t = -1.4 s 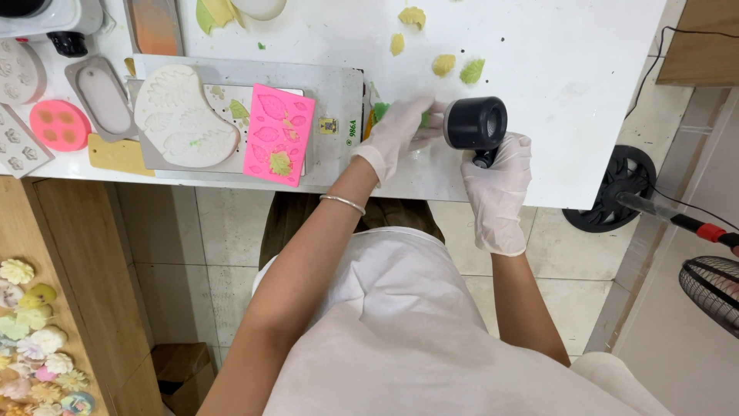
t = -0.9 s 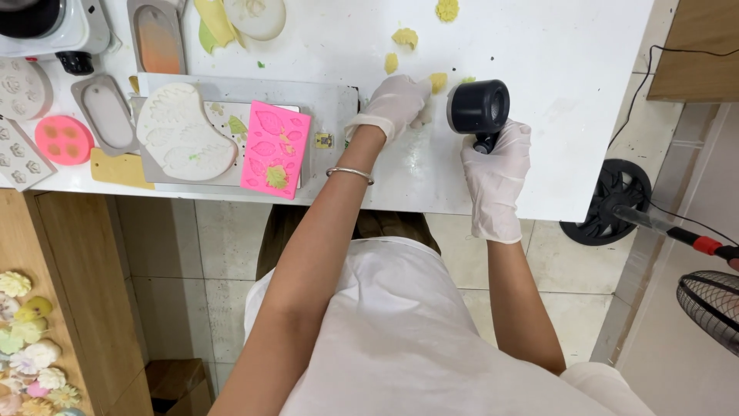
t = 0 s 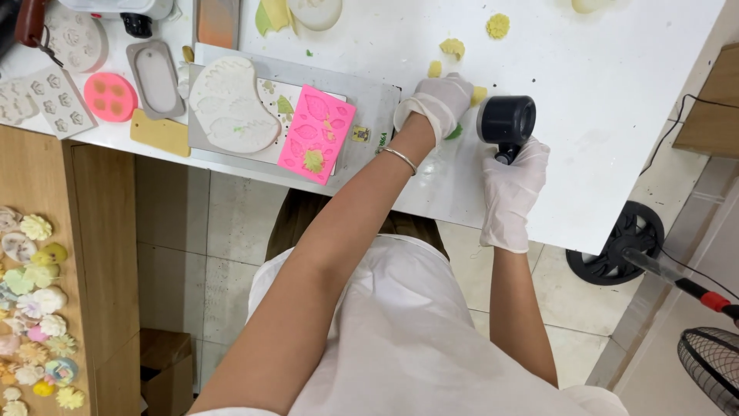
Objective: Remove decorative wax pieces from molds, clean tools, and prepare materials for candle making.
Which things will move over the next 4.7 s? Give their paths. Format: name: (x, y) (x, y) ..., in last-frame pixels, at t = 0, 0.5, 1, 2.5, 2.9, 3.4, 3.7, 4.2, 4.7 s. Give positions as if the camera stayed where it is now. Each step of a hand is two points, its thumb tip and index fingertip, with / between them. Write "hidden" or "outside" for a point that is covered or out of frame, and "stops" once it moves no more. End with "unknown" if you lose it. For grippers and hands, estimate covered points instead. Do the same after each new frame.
black handheld fan: (506, 121) (505, 125) (507, 129) outside (55, 78) (88, 95) (96, 101) (115, 109) (88, 103)
left hand: (448, 110)/(454, 98) (457, 103)/(463, 94) (478, 43)/(460, 59) (109, 191)/(117, 196) (137, 143)/(139, 150) (137, 136)/(131, 129) (146, 125)/(134, 115) (146, 134)/(141, 105) outside/(19, 88)
right hand: (490, 151)/(503, 138) (488, 148)/(502, 141) (488, 148)/(499, 148) (387, 6)/outside (135, 128)/(154, 98) (144, 132)/(155, 112) (154, 133)/(163, 116) (167, 148)/(181, 131) (146, 144)/(163, 128)

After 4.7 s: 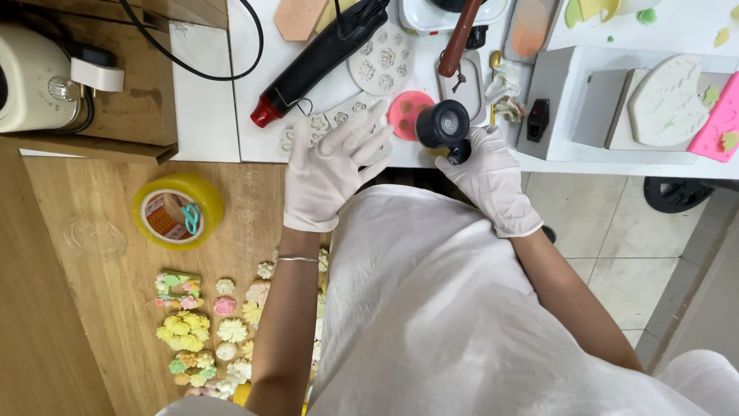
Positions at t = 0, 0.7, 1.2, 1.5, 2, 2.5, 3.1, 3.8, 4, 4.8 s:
black handheld fan: (443, 126) (448, 119) (452, 112) (458, 106) (495, 103) (478, 97) (492, 110) stops
yellow plastic scraper: (433, 149) (433, 149) (433, 149) (433, 149) (433, 149) (433, 149) (433, 149) (433, 149) (422, 144) (449, 156)
left hand: (296, 134)/(363, 118) (272, 172)/(308, 162) (205, 207)/(310, 105) (228, 196)/(327, 104) (252, 182)/(348, 102) (295, 152)/(353, 106) (336, 118)/(365, 86) (352, 126)/(330, 82) (335, 120)/(338, 97) (430, 55)/(410, 64)
right hand: (438, 160)/(456, 140) (445, 152)/(462, 134) (451, 141)/(468, 120) (460, 134)/(473, 117) (482, 134)/(494, 129) (480, 122)/(486, 117) (396, 190)/(413, 167) (379, 210)/(371, 204) (441, 157)/(441, 141) (448, 180)/(466, 145)

